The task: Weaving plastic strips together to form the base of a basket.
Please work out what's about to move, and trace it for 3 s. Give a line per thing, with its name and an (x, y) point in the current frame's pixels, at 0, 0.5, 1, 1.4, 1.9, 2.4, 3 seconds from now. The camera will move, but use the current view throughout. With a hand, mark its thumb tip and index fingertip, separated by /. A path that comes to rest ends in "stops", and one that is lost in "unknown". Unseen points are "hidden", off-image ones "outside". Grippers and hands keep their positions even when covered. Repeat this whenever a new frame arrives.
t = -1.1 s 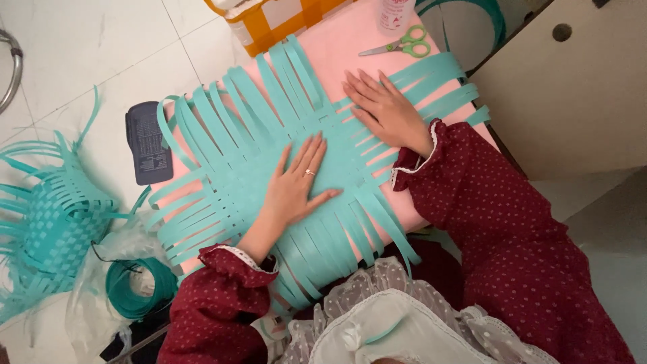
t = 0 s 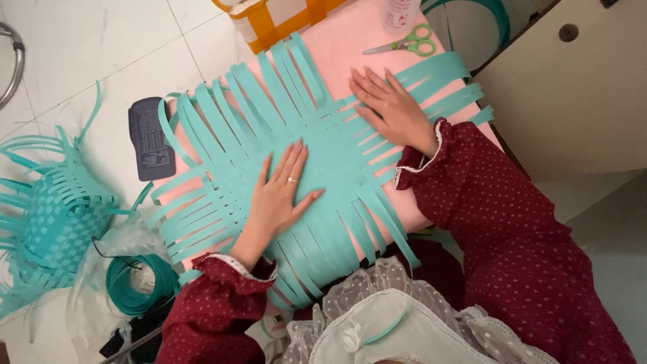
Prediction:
left hand: (324, 194)/(308, 148) (333, 162)/(319, 117) (375, 200)/(332, 126) (363, 214)/(327, 137) (380, 169)/(348, 107) (359, 181)/(331, 123) (392, 159)/(357, 102)

